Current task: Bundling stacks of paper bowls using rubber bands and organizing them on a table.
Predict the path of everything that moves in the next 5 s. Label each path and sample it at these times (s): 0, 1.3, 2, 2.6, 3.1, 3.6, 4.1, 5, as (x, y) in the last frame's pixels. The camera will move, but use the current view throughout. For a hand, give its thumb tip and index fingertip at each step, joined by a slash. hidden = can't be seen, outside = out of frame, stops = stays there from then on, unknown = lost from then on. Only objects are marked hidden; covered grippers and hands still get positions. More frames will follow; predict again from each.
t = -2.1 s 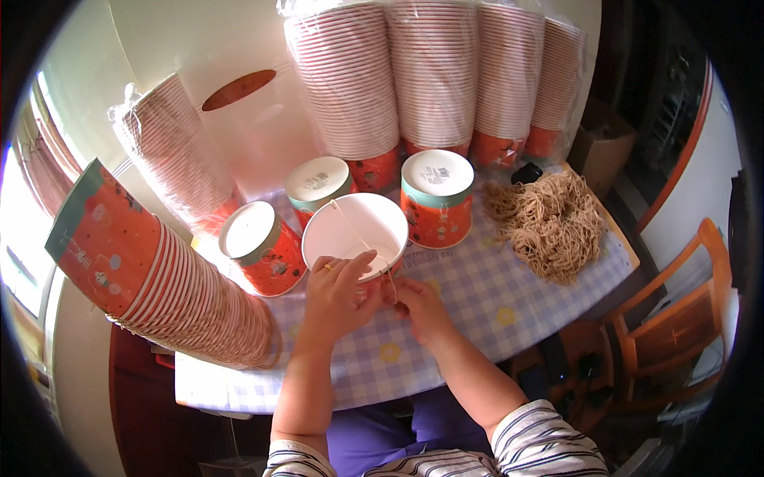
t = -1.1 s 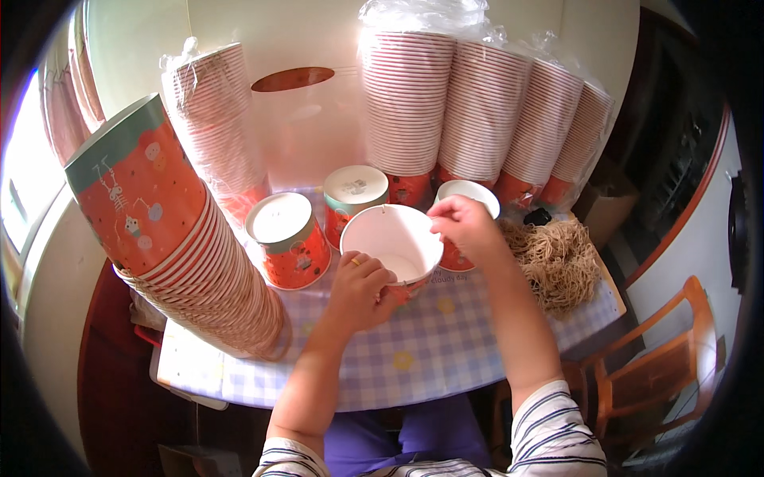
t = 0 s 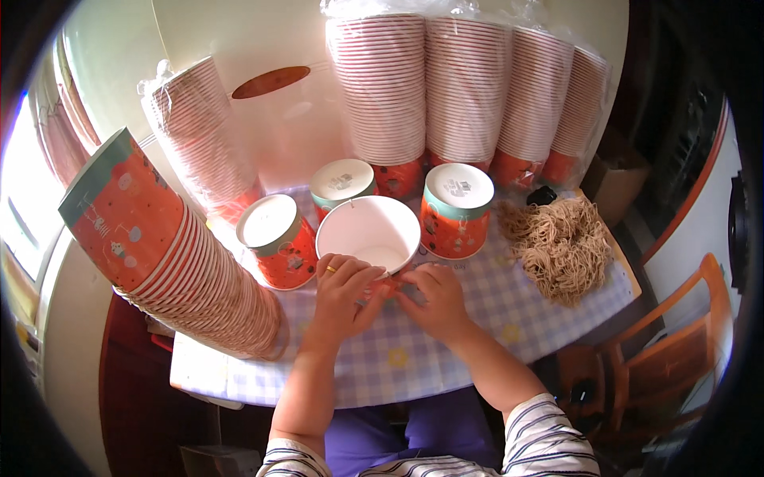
orange paper bowl with twine handle: (368, 240) (371, 241) (370, 240) (371, 241) (371, 241) (385, 251) (373, 244) (362, 245)
left hand: (383, 286)/(382, 273) (385, 283)/(382, 277) (387, 286)/(389, 269) (386, 285)/(389, 268) (382, 287)/(384, 273) (341, 282)/(350, 279) (418, 272)/(407, 251) (408, 269)/(402, 258)
right hand: (400, 291)/(407, 280) (397, 287)/(401, 287) (398, 289)/(394, 287) (398, 289)/(394, 287) (398, 302)/(395, 299) (446, 242)/(441, 239) (413, 292)/(409, 292) (406, 266)/(403, 263)

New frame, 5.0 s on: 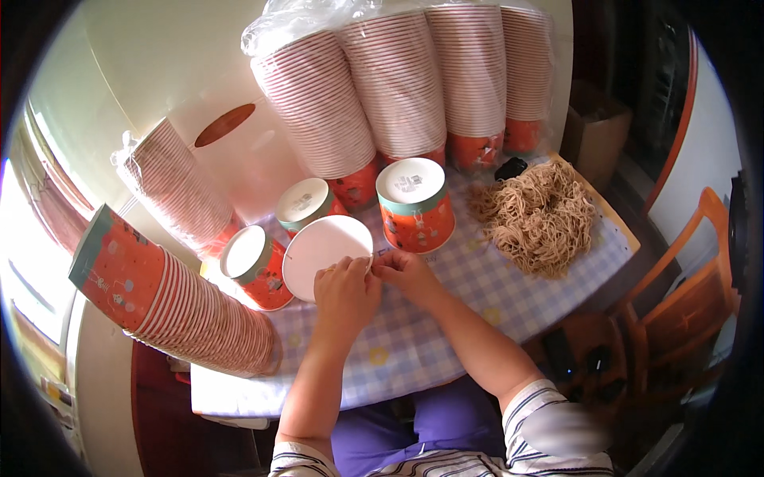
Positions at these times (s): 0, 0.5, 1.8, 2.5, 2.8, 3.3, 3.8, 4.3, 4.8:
orange paper bowl with twine handle: (327, 256) (328, 254) (332, 252) (348, 245) (349, 243) (372, 183) (125, 176) (151, 216) (157, 229)
left hand: (370, 272)/(364, 262) (372, 267)/(362, 258) (371, 274)/(363, 249) (331, 283)/(324, 275) (336, 285)/(328, 277) (336, 291)/(308, 270) (348, 280)/(331, 265) (356, 279)/(341, 265) (355, 278)/(343, 267)
right hand: (375, 268)/(374, 266) (375, 272)/(374, 272) (377, 272)/(375, 268) (380, 273)/(393, 251) (379, 281)/(382, 263) (400, 236)/(404, 228) (101, 139)/(96, 132) (103, 172)/(106, 172) (107, 178)/(111, 182)

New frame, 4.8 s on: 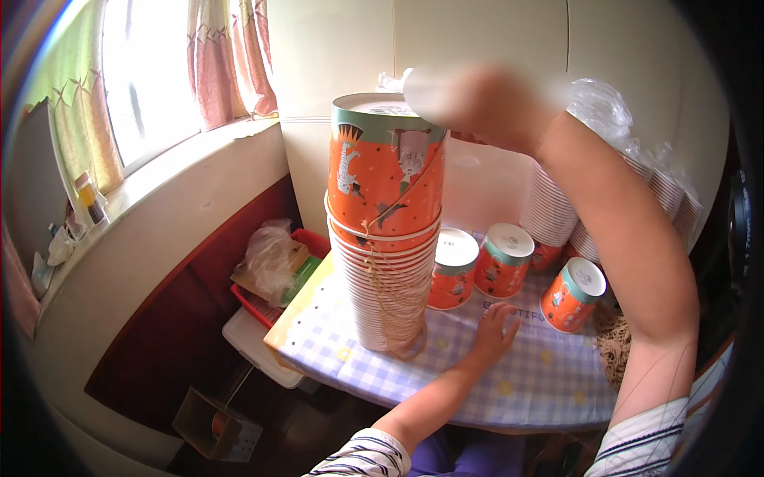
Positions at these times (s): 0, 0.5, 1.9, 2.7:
orange paper bowl with twine handle: (387, 169) (385, 174) (352, 171) (352, 171)
orange paper bowl with green band: (452, 268) (452, 268) (452, 268) (547, 268)
right hand: (461, 107)/(460, 114) (460, 115)/(465, 120) (508, 300)/(514, 285) (577, 301)/(576, 294)

